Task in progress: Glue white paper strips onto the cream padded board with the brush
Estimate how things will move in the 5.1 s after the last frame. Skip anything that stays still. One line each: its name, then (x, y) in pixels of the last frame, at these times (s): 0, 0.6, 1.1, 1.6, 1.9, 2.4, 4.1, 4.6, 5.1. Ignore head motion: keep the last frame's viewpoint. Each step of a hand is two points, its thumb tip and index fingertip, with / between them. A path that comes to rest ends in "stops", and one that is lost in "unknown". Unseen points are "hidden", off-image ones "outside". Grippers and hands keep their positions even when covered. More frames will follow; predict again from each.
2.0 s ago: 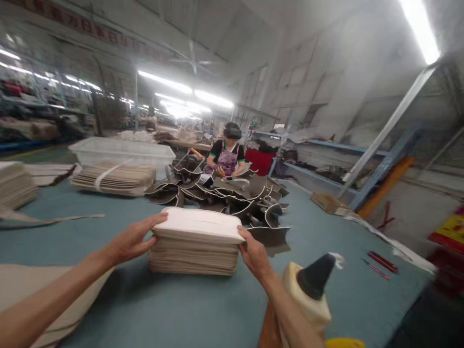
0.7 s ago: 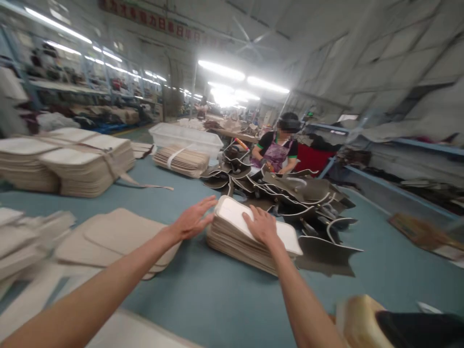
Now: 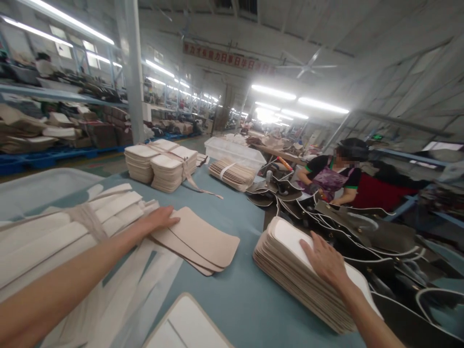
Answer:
thin stack of cream padded boards: (197, 240) (206, 244) (260, 273) (246, 297) (253, 288) (263, 288) hidden hidden outside
left hand: (181, 216)/(179, 210) (195, 214)/(191, 213) (224, 229)/(211, 222) (217, 261)/(210, 259) (224, 257)/(218, 250) (226, 272)/(227, 258) unknown
right hand: (304, 240)/(313, 233) (309, 240)/(319, 237) (323, 239)/(328, 227) outside/(314, 321) (308, 323)/(301, 316) (318, 325)/(313, 316) unknown

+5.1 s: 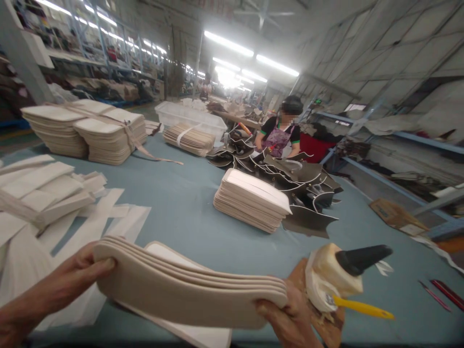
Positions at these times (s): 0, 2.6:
thin stack of cream padded boards: (190, 288) (197, 258)
left hand: (115, 257)/(130, 255) (156, 275)/(180, 235)
right hand: (254, 303)/(248, 299) (229, 289)/(231, 239)

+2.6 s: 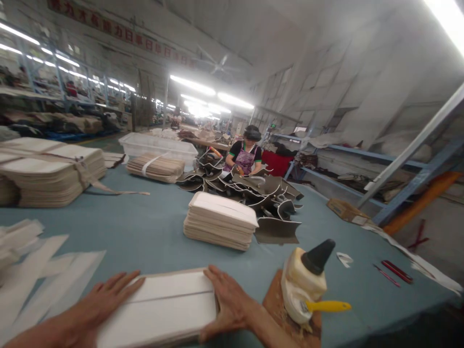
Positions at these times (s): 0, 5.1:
thin stack of cream padded boards: (163, 307) (150, 312)
yellow-handled glue brush: (325, 306) outside
right hand: (204, 337)/(203, 272) (361, 342)/outside

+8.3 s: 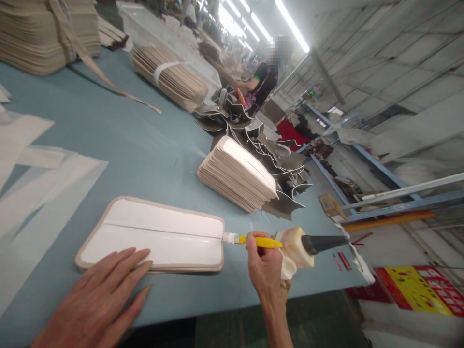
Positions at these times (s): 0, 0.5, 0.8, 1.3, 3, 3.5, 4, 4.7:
yellow-handled glue brush: (252, 241) (224, 239) (185, 233) (126, 223) hidden hidden (188, 274) (169, 270)
white paper strip: (51, 222) (51, 222) (51, 222) (51, 222) (51, 222) (37, 209) outside (81, 328)
left hand: (140, 290)/(153, 263) (140, 286)/(152, 265) (137, 287)/(150, 268) (135, 292)/(154, 267) (47, 248)/(24, 238) (18, 224)/(16, 228) (6, 251)/(7, 267) (31, 335)/outside
right hand: (251, 234)/(247, 240) (220, 233)/(217, 240) (182, 225)/(180, 233) (124, 213)/(124, 223) unknown

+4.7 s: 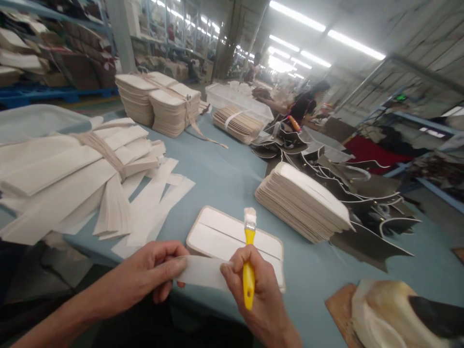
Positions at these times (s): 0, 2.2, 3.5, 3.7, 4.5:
yellow-handled glue brush: (249, 256) (230, 227) (224, 216) stops
white paper strip: (204, 272) (210, 235) (212, 247) (213, 247) (218, 252)
left hand: (192, 261)/(183, 276) (185, 249)/(183, 258) (193, 246)/(204, 242) (193, 246)/(203, 241) (199, 245)/(207, 230)
right hand: (227, 268)/(237, 278) (214, 232)/(220, 240) (217, 223)/(215, 226) stops

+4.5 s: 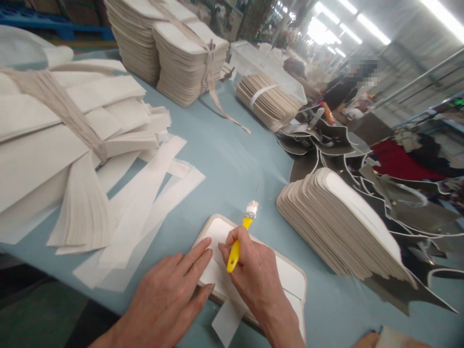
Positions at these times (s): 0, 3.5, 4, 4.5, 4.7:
yellow-handled glue brush: (241, 236) (332, 285) (321, 293) (314, 285) (278, 258)
white paper strip: (231, 309) (253, 264) (255, 268) stops
right hand: (229, 244)/(227, 247) (308, 281)/(309, 291) (304, 298)/(306, 305) (290, 289)/(294, 294) (262, 270)/(267, 273)

